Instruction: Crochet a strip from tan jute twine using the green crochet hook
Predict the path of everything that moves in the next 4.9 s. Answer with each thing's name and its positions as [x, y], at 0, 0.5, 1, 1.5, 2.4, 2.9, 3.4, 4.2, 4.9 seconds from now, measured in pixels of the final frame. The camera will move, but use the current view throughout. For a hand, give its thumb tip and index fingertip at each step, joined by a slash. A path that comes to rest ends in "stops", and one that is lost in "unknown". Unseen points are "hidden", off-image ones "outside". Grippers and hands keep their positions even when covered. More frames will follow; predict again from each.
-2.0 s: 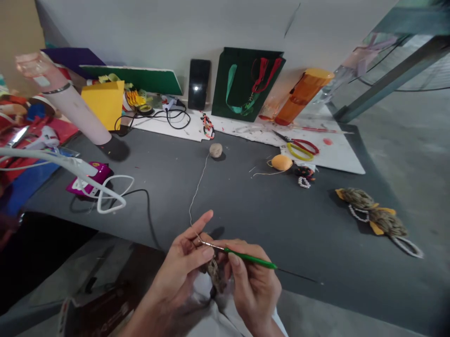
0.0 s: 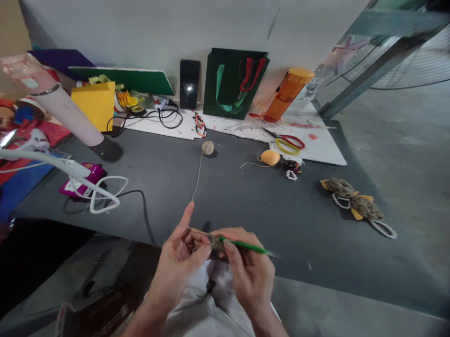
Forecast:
green crochet hook: [240, 244] [242, 242] [242, 232] [247, 226] [247, 229] [249, 234] [258, 275] [232, 284] [241, 238]
crocheted tan jute strip: [216, 248] [217, 245] [219, 244] [219, 244] [216, 246] [216, 250] [209, 256] [206, 260] [218, 261]
left hand: [210, 244]/[188, 203] [210, 241]/[194, 205] [209, 241]/[198, 205] [208, 240]/[199, 208] [206, 244]/[197, 210] [204, 248]/[195, 212] [200, 245]/[190, 209] [205, 244]/[185, 206] [212, 257]/[209, 219]
right hand: [224, 240]/[220, 238] [227, 237]/[225, 237] [233, 230]/[228, 234] [241, 224]/[235, 230] [240, 228]/[233, 234] [239, 233]/[234, 237] [230, 263]/[223, 258] [217, 263]/[207, 252] [232, 237]/[226, 242]

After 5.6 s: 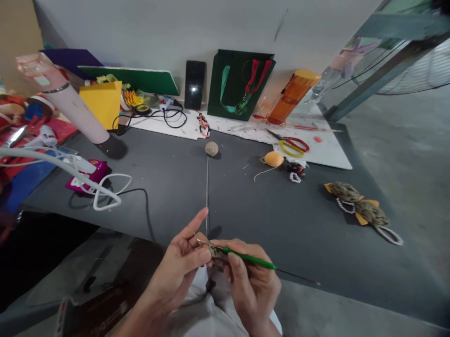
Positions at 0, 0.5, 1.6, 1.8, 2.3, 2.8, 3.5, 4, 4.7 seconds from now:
green crochet hook: [246, 257] [240, 244] [248, 250] [254, 249] [231, 239] [240, 233] [243, 249] [239, 248] [252, 234]
left hand: [212, 249]/[206, 211] [211, 258]/[212, 219] [212, 243]/[204, 204] [210, 243]/[206, 206] [214, 251]/[212, 213] [204, 241]/[189, 198] [210, 242]/[197, 202] [212, 244]/[205, 206] [208, 246]/[211, 216]
right hand: [231, 252]/[223, 248] [232, 240]/[226, 244] [233, 243]/[225, 240] [240, 246]/[232, 243] [224, 235]/[221, 238] [229, 231]/[225, 233] [231, 245]/[223, 243] [228, 244]/[222, 242] [242, 234]/[232, 237]

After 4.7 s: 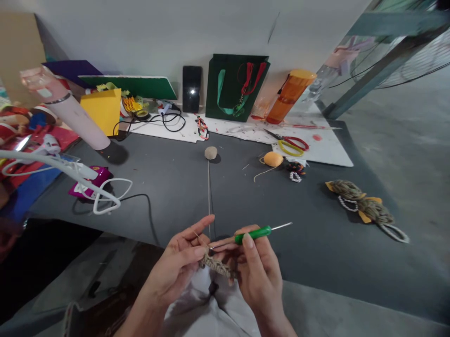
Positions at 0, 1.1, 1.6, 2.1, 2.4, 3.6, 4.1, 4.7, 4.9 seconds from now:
green crochet hook: [252, 235] [240, 258] [255, 249] [237, 279] [256, 251] [255, 234] [263, 256] [239, 286] [245, 291]
crocheted tan jute strip: [214, 265] [216, 266] [214, 271] [212, 269] [213, 270] [220, 257] [221, 259] [206, 258] [212, 272]
left hand: [208, 249]/[211, 218] [211, 250]/[205, 217] [207, 249]/[211, 221] [212, 246]/[204, 214] [208, 246]/[207, 217] [216, 253]/[208, 216] [212, 253]/[204, 217] [213, 252]/[200, 215] [214, 253]/[213, 222]
right hand: [242, 236]/[233, 238] [222, 254]/[216, 249] [243, 247]/[235, 246] [218, 258]/[212, 254] [243, 247]/[234, 245] [250, 234]/[241, 240] [250, 254]/[240, 253] [230, 269]/[212, 259] [230, 272]/[218, 262]

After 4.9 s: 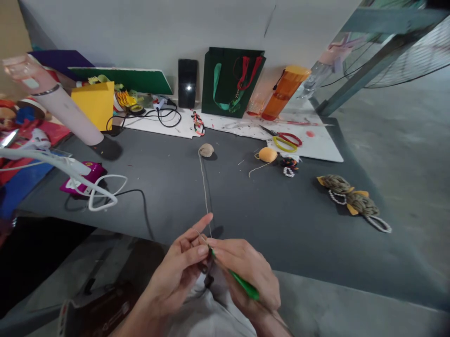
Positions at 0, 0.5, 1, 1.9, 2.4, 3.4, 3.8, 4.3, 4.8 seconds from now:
green crochet hook: [239, 280] [244, 235] [238, 261] [233, 275] [254, 244] [239, 231] [246, 232] [248, 229] [246, 227]
crocheted tan jute strip: [207, 263] [219, 263] [213, 258] [209, 256] [215, 263] [221, 245] [225, 247] [224, 243] [227, 243]
left hand: [209, 245]/[208, 215] [212, 253]/[211, 218] [212, 243]/[205, 209] [210, 241]/[201, 208] [209, 247]/[208, 210] [212, 245]/[197, 206] [207, 249]/[200, 211] [204, 245]/[196, 205] [216, 238]/[197, 199]
right hand: [224, 263]/[213, 253] [236, 236]/[229, 239] [225, 248]/[218, 245] [215, 255]/[211, 248] [242, 242]/[234, 241] [228, 229]/[221, 230] [235, 230]/[228, 230] [239, 227]/[233, 229] [239, 225]/[233, 228]

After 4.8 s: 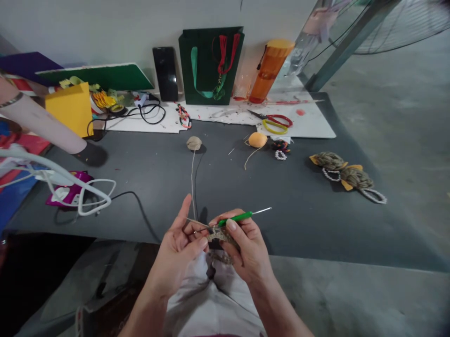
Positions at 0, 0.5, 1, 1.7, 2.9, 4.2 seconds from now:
green crochet hook: [235, 219] [239, 223] [240, 226] [246, 212] [244, 216] [245, 259]
crocheted tan jute strip: [218, 237] [219, 238] [222, 236] [223, 238] [220, 240] [211, 245]
left hand: [207, 234]/[188, 195] [210, 233]/[183, 194] [210, 236]/[190, 198] [208, 237]/[194, 198] [207, 240]/[196, 201] [200, 240]/[187, 202]
right hand: [227, 218]/[223, 221] [224, 223]/[220, 223] [229, 224]/[229, 226] [240, 210]/[235, 220] [237, 217]/[232, 224] [224, 249]/[211, 247]

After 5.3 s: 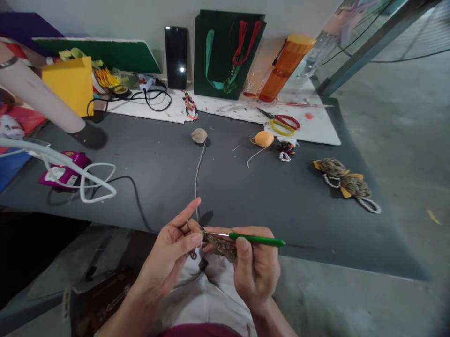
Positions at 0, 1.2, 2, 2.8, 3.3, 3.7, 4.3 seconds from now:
green crochet hook: [255, 239] [236, 236] [250, 230] [225, 257] [247, 229] [230, 224] [224, 249]
crocheted tan jute strip: [217, 244] [212, 244] [211, 242] [206, 244] [207, 246] [207, 238] [197, 234]
left hand: [203, 233]/[199, 202] [209, 234]/[194, 192] [204, 236]/[202, 198] [207, 230]/[194, 194] [201, 236]/[204, 203] [208, 239]/[201, 199] [202, 224]/[188, 189]
right hand: [238, 236]/[232, 232] [225, 233]/[221, 230] [241, 228]/[231, 230] [209, 240]/[208, 236] [239, 228]/[229, 229] [221, 223]/[216, 226] [207, 233]/[201, 229]

